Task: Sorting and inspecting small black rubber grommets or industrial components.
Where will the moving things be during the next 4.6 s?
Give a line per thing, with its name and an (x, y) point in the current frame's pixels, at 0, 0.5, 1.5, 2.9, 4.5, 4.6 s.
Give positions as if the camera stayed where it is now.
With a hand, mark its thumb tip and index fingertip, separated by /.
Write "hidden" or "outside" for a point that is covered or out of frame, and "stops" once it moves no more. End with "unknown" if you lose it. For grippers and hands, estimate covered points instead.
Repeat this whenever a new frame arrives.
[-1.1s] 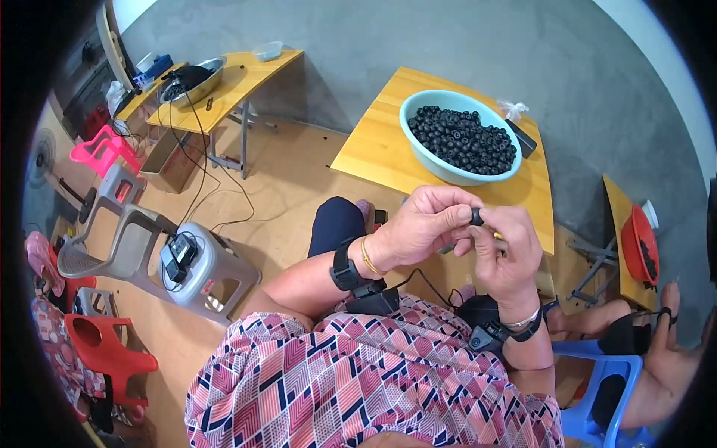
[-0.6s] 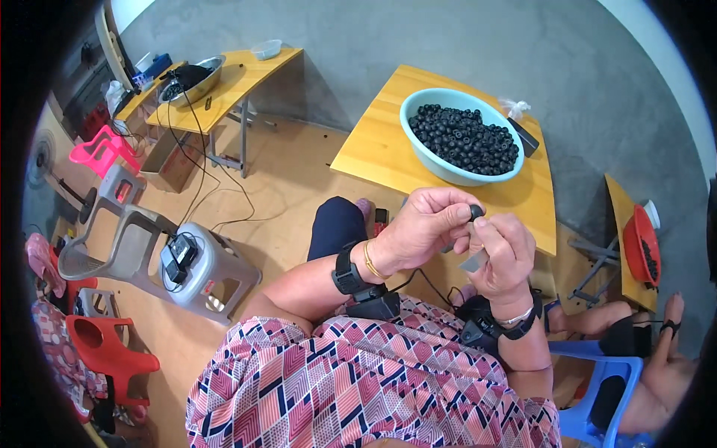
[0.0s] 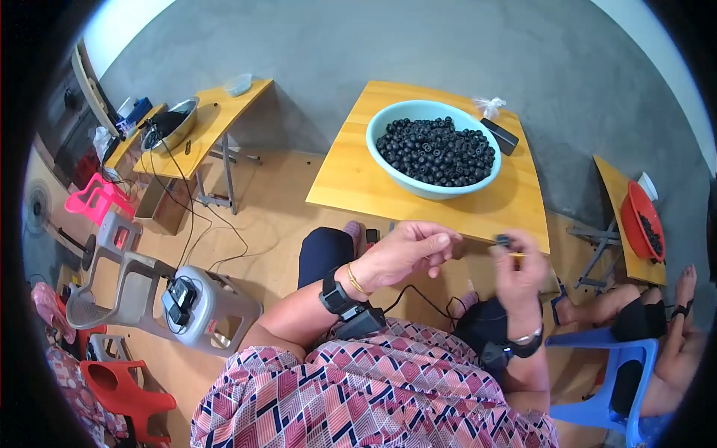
small black rubber grommet: hidden hidden hidden (465, 278) (424, 256) (423, 256)
small flat blade with yellow handle: (510, 254) (582, 264) (545, 274) (499, 288) (451, 241) (449, 242)
left hand: (444, 242)/(457, 243) (397, 186)/(398, 178) (413, 162)/(417, 155) (452, 272)/(466, 262) (404, 249)/(437, 246) (405, 247)/(437, 245)
right hand: (495, 250)/(505, 235) (572, 261)/(575, 258) (536, 273)/(534, 269) (467, 287)/(466, 269) (460, 266)/(460, 268) (459, 267)/(459, 269)

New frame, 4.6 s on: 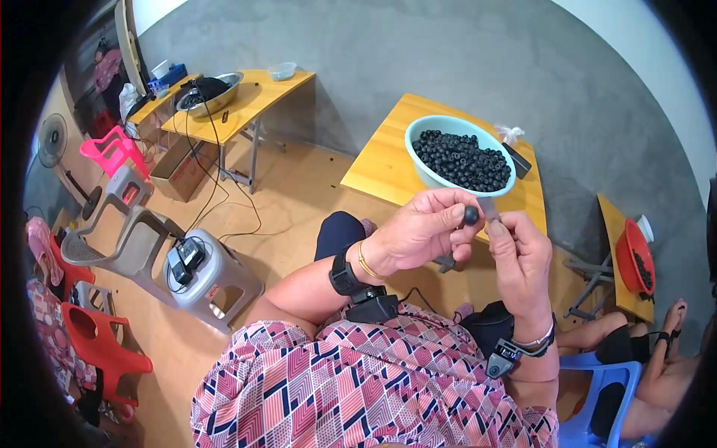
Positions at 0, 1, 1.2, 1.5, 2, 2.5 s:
small flat blade with yellow handle: (488, 209) (475, 205) (474, 207) (473, 214) (506, 219) (500, 237)
right hand: (495, 227)/(492, 232) (483, 221)/(483, 228) (481, 222)/(481, 229) (478, 229)/(476, 238) (487, 233)/(494, 217) (481, 231)/(487, 223)

